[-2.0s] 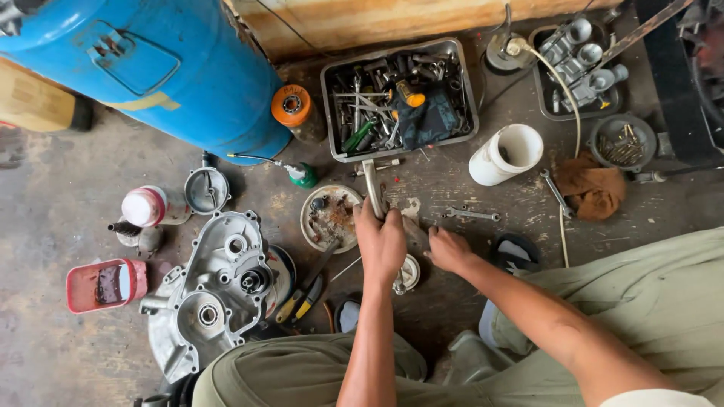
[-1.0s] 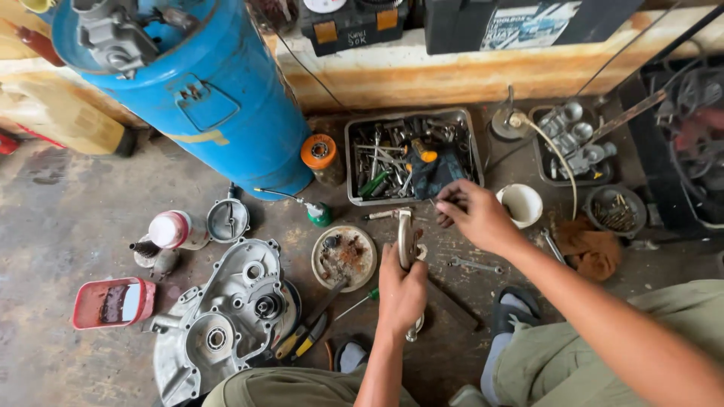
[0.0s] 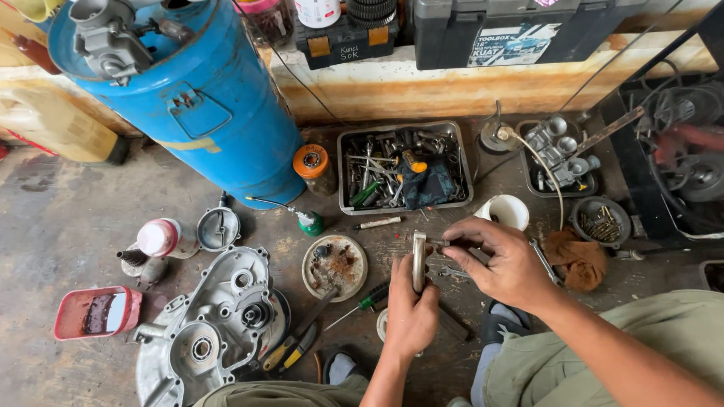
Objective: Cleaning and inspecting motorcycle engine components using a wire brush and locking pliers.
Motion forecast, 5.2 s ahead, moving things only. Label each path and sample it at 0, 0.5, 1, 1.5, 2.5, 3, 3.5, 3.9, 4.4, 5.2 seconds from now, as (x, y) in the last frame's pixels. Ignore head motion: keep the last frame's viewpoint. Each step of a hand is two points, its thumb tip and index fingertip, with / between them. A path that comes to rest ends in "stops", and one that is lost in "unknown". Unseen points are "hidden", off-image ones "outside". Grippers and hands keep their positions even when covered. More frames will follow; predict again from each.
small threaded metal bolt: (437, 241) (438, 234) (449, 237) (466, 239) (465, 240) (466, 241) (468, 242) (461, 244) (463, 243) (454, 241)
left hand: (429, 291)/(431, 249) (429, 291)/(431, 253) (431, 294)/(433, 254) (432, 296)/(429, 258) (431, 297)/(433, 260) (433, 297)/(438, 260) (431, 297)/(437, 262) (430, 296)/(435, 266) (430, 296)/(432, 282) (430, 291)/(429, 259)
right hand: (451, 256)/(449, 241) (446, 255)/(448, 237) (444, 255)/(449, 253) (443, 255)/(446, 248) (438, 267)/(448, 244) (447, 251)/(455, 256) (437, 264)/(449, 243) (443, 254)/(457, 258) (438, 261)/(448, 236) (448, 244)/(453, 255)

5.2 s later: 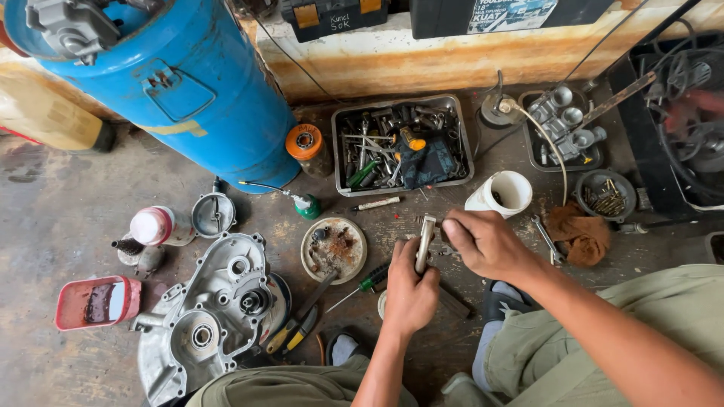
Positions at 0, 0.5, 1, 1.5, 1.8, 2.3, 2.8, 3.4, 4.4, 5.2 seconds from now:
silver locking pliers: (424, 248) (379, 237) (384, 238) (406, 241) (412, 245) (420, 252) stops
small metal nut: hidden (445, 251) (443, 237) (468, 203) (462, 219) (454, 228) (444, 227) stops
left hand: (429, 274)/(428, 241) (402, 263)/(400, 252) (401, 261)/(398, 251) (418, 268)/(421, 236) (423, 275)/(427, 237) (427, 282)/(433, 242) (425, 280)/(429, 241) (426, 283)/(429, 243) (425, 282)/(421, 243) (425, 281)/(421, 243)
right hand: (446, 225)/(452, 237) (448, 256)/(447, 248) (449, 256)/(444, 238) (463, 216)/(458, 202) (469, 235)/(467, 214) (459, 242)/(457, 222) (454, 244)/(455, 225) (450, 245)/(451, 229) (449, 245)/(451, 227) (448, 245)/(451, 233)

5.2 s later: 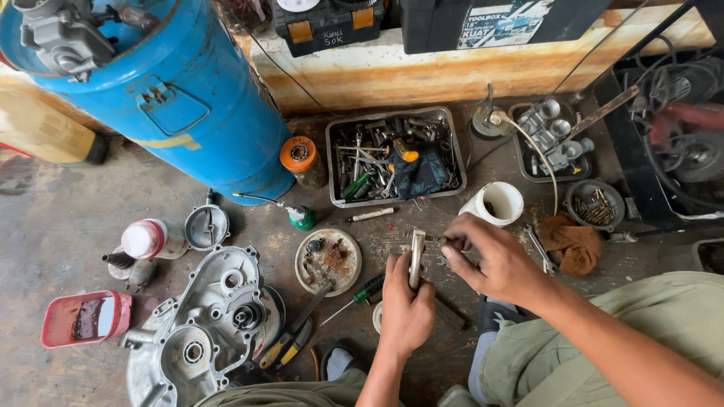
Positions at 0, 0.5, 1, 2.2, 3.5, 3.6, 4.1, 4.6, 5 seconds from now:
silver locking pliers: (415, 261) (416, 261) (417, 261) (416, 259) (419, 258) (419, 259) (419, 257) (399, 246) (412, 245)
left hand: (423, 289)/(419, 250) (422, 288)/(414, 252) (425, 287)/(417, 252) (423, 286)/(418, 251) (426, 287)/(417, 249) (427, 286)/(422, 250) (424, 284)/(416, 245) (401, 240)/(394, 227) (412, 234)/(400, 229)
right hand: (445, 253)/(448, 241) (446, 251)/(447, 241) (446, 258)/(447, 232) (440, 253)/(446, 230) (445, 246)/(447, 234) (446, 246)/(447, 235) (443, 251)/(443, 234) (419, 288)/(419, 288) (435, 273)/(433, 292)

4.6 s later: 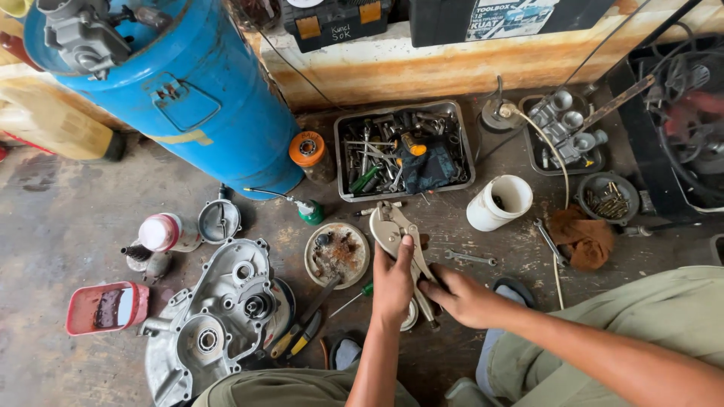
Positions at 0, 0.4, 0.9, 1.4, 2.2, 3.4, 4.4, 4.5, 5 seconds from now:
silver locking pliers: (404, 246) (426, 244) (440, 258) (434, 247) (684, 97) (490, 227) (384, 253) (382, 251) (377, 247)
left hand: (406, 241)/(399, 228) (417, 234)/(405, 229) (382, 233)/(378, 230) (370, 225)/(368, 219) (473, 199)/(464, 196) (419, 259)/(426, 270) (317, 257)/(308, 236) (279, 250)/(268, 233) (277, 256)/(275, 248)
right hand: (424, 288)/(424, 289) (440, 274)/(439, 292) (433, 292)/(421, 300) (430, 293)/(431, 302) (582, 184)/(574, 209) (433, 257)/(429, 247) (410, 275)/(423, 249) (408, 272)/(420, 249) (415, 266)/(418, 245)

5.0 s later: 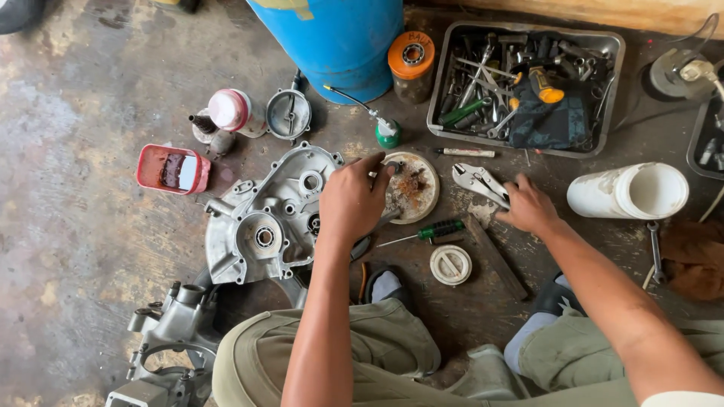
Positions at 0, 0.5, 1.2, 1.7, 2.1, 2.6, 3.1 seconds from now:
small black round-headed part: (395, 167) (395, 167) (400, 164) (417, 160) (404, 170) (389, 170) (389, 170)
left hand: (387, 169)/(381, 158) (384, 165)/(375, 156) (376, 163)/(370, 153) (371, 160)/(365, 150) (372, 161)/(368, 149) (382, 162)/(376, 152) (353, 152)/(351, 140)
right hand: (498, 212)/(511, 190) (490, 198)/(498, 183) (411, 183)/(405, 166) (430, 177)/(431, 162) (420, 190)/(421, 172) (445, 172)/(448, 166) (439, 168)/(443, 163)

